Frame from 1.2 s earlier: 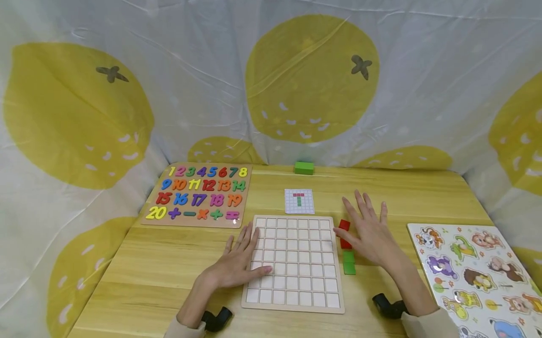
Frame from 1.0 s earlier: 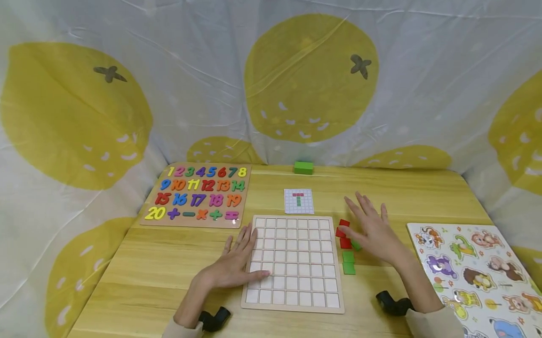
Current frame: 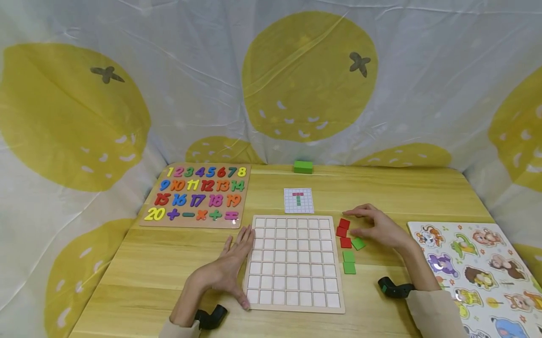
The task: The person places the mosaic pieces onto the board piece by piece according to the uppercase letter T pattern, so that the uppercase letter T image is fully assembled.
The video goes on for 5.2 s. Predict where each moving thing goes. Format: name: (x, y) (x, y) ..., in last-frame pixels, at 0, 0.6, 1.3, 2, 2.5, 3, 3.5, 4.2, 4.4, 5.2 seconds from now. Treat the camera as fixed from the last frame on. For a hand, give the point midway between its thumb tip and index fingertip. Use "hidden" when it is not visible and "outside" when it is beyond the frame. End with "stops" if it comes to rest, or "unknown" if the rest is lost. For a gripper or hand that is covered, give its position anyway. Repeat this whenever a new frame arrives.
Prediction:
red square mosaic tile: (344, 223) (344, 223) (344, 224) (346, 218) (311, 231) (305, 234) stops
right hand: (342, 224) (341, 225) (341, 225) (341, 220) (309, 233) (300, 236) stops

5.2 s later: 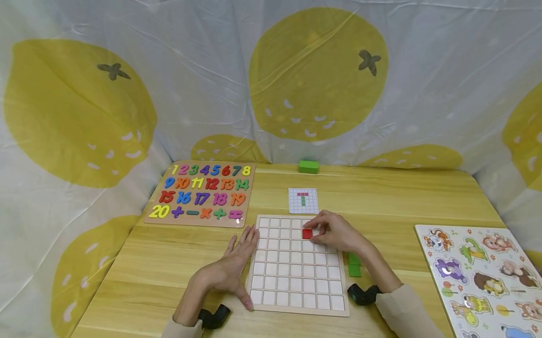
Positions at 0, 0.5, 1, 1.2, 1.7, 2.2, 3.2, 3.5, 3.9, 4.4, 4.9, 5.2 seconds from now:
red square mosaic tile: (346, 233) (346, 233) (346, 234) (346, 233) (347, 230) (349, 230) (349, 228) (345, 227) (315, 228) (299, 232) stops
right hand: (303, 235) (334, 229) (340, 234) (340, 233) (341, 232) (345, 230) (346, 230) (341, 229) (312, 231) (294, 234) stops

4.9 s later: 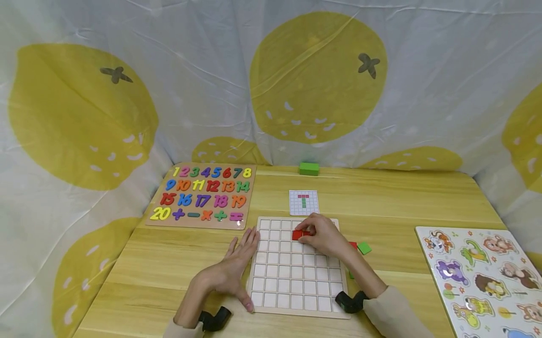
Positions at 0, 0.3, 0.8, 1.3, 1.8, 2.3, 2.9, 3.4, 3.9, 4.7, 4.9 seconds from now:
red square mosaic tile: (353, 245) (353, 245) (353, 245) (353, 245) (353, 245) (353, 245) (353, 245) (350, 245) (350, 240) (317, 235) (305, 235)
right hand: (292, 237) (291, 237) (291, 237) (295, 235) (340, 234) (348, 243) (347, 245) (347, 246) (346, 243) (312, 237) (300, 237)

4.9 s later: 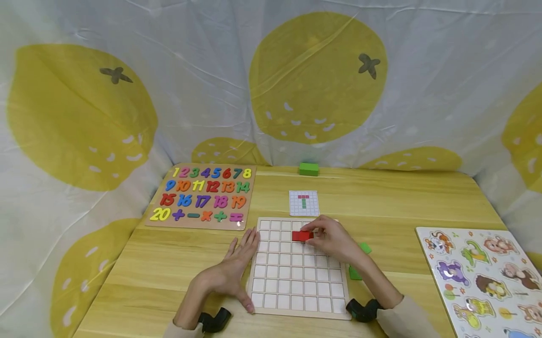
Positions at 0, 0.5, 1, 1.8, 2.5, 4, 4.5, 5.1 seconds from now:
red square mosaic tile: (305, 236) (288, 235) stops
right hand: (300, 238) (283, 238) (280, 239) (280, 236) (287, 235) (357, 249) stops

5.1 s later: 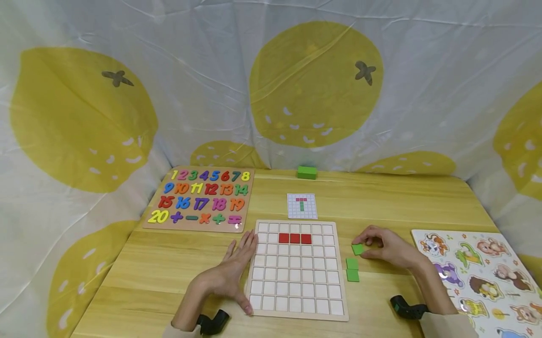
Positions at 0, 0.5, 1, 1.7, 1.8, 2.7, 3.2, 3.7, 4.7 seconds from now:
green square mosaic tile: (358, 249) (358, 248) (356, 243) (298, 246) (297, 247) stops
right hand: (353, 249) (352, 250) (348, 244) (293, 250) (291, 251) (288, 252) (288, 252) (294, 248) (347, 262)

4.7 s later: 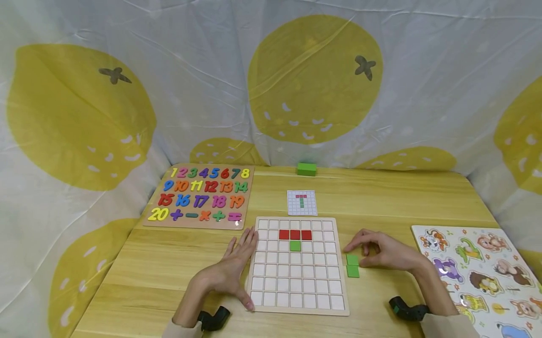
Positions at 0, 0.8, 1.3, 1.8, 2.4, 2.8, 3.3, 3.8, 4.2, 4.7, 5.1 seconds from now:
green square mosaic tile: (352, 259) (352, 259) (351, 261) (351, 256) (347, 246) (321, 252) (296, 257) stops
right hand: (347, 259) (346, 262) (347, 263) (348, 258) (344, 248) (319, 256) (292, 261) stops

